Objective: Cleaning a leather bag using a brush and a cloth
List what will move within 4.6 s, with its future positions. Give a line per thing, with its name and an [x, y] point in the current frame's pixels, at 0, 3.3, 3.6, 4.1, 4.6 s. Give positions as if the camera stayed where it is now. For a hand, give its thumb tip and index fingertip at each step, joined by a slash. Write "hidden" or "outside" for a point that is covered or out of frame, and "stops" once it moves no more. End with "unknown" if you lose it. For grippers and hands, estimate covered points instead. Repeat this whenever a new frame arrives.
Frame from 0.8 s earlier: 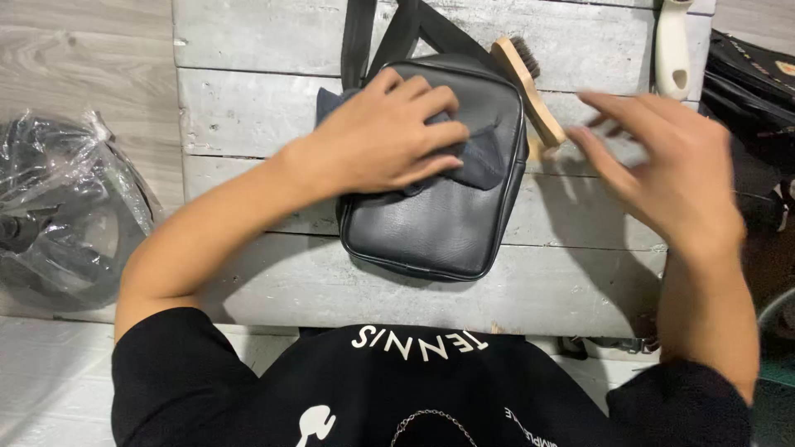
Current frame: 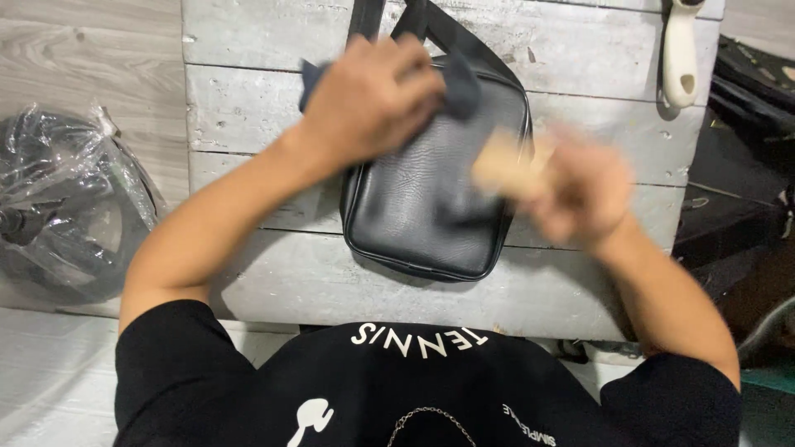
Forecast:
wooden cleaning brush: [519, 171] [496, 91] [484, 110] [500, 85] [483, 117]
dark blue cloth: [416, 84] [381, 49] stops
black leather bag: [435, 171] [448, 146] stops
left hand: [439, 101]/[433, 87] [413, 49]/[403, 24] stops
right hand: [523, 195]/[531, 174] [513, 112]/[506, 79] [512, 130]/[493, 103] [516, 105]/[510, 76] [521, 136]/[494, 128]

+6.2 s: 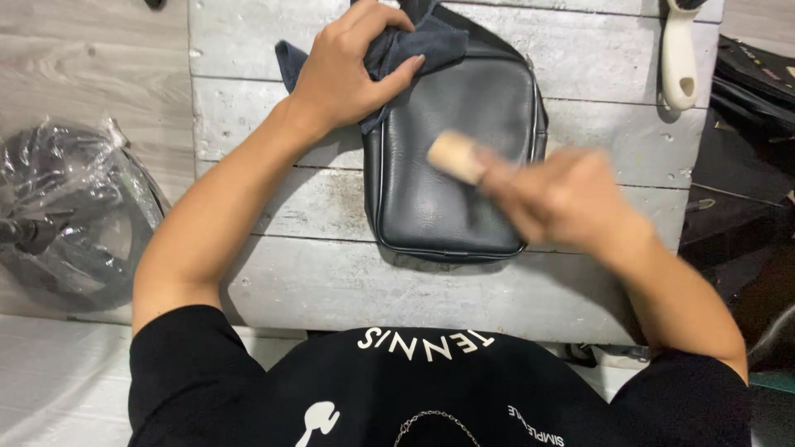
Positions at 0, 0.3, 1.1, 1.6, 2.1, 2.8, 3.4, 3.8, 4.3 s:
wooden cleaning brush: [470, 165] [510, 97] [499, 109] [459, 179] [453, 202] [445, 218] [496, 120] [518, 111] [501, 100]
dark blue cloth: [385, 58] [387, 55] [385, 56] [385, 56] [386, 55] [387, 55] [388, 55] [433, 80] [403, 48]
left hand: [417, 56]/[407, 33] [416, 56]/[408, 32] [416, 58]/[408, 35] [416, 59]/[410, 32] [417, 60]/[409, 30] [417, 58]/[409, 32] [417, 59]/[409, 30] [444, 95]/[449, 83] [403, 58]/[408, 41]
right hand: [501, 184]/[477, 169] [524, 117]/[517, 88] [515, 130]/[509, 100] [485, 199]/[468, 173] [491, 215]/[463, 197] [475, 239]/[456, 210] [523, 139]/[505, 130] [568, 137]/[568, 157] [521, 126]/[517, 95]

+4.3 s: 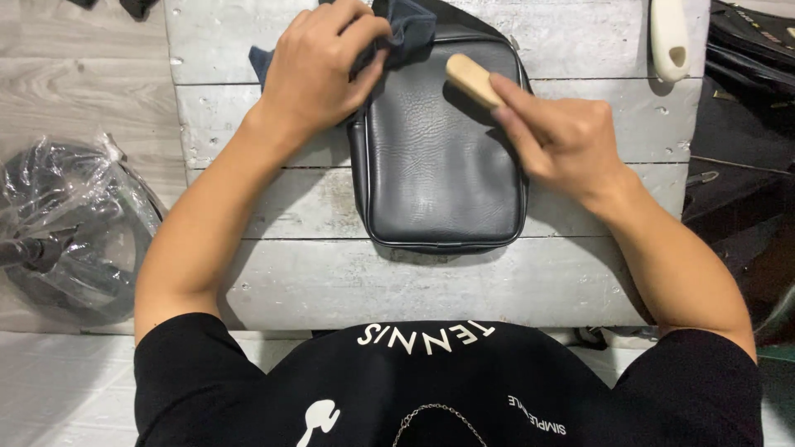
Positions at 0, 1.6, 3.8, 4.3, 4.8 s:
wooden cleaning brush: [482, 87] [475, 93] [400, 191] [432, 208] [455, 157]
dark blue cloth: [379, 41] [361, 46] hidden hidden [344, 43]
left hand: [380, 51]/[383, 34] [389, 34]/[362, 45] unknown
right hand: [504, 112]/[498, 81] [497, 126]/[481, 94] [437, 205]/[406, 181] [475, 212]/[439, 194] [495, 162]/[467, 145]

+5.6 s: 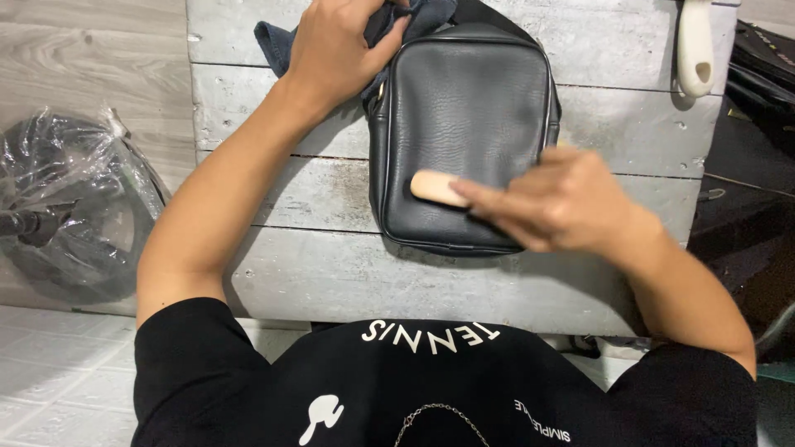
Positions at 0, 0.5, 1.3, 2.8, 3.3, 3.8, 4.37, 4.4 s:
wooden cleaning brush: [452, 191] [475, 136] [464, 159] [457, 180] [501, 97] [480, 124] [471, 157] [470, 163]
right hand: [489, 199]/[462, 174] [508, 153]/[489, 124] [496, 175]/[473, 152] [494, 192]/[469, 169] [516, 132]/[504, 100] [513, 145]/[491, 118] [503, 172]/[480, 147] [502, 176]/[478, 152]

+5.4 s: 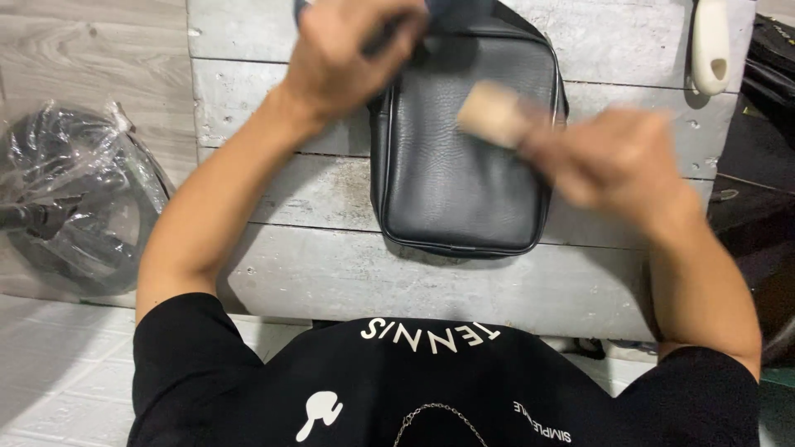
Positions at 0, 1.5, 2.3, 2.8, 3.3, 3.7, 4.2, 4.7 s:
wooden cleaning brush: [503, 118] [453, 148] [431, 223] [480, 176] [534, 65] [526, 44] [528, 45] [464, 201]
dark blue cloth: [404, 21] hidden hidden [415, 39] [409, 40] [421, 150] [424, 148] [363, 20]
right hand: [545, 143]/[541, 150] [490, 157]/[471, 124] [471, 237]/[438, 203] [522, 182]/[496, 164] [560, 104]/[553, 77] [544, 81]/[547, 33] [544, 83]/[549, 37] [503, 199]/[478, 169]

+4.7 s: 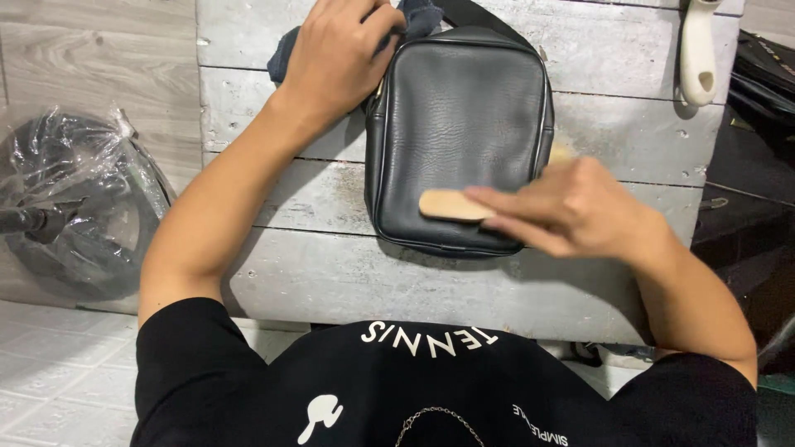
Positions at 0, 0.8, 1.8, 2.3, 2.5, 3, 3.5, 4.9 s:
wooden cleaning brush: [462, 206] [451, 184] [452, 186] [460, 173] [518, 77] [519, 68] [512, 72] [496, 109]
dark blue cloth: [366, 35] [364, 38] [368, 37] [369, 39] [367, 39] [414, 130] [428, 133] [359, 37]
left hand: [392, 36]/[393, 29] [393, 35]/[394, 26] [393, 34]/[394, 25] [392, 36]/[393, 27] [392, 35]/[391, 27] [471, 143]/[474, 148] [451, 137]/[459, 135] [392, 30]/[392, 23]
right hand: [500, 205]/[476, 176] [484, 197]/[465, 166] [481, 197]/[467, 167] [494, 181]/[477, 153] [533, 111]/[526, 79] [543, 96]/[546, 59] [532, 102]/[532, 61] [517, 134]/[510, 101]

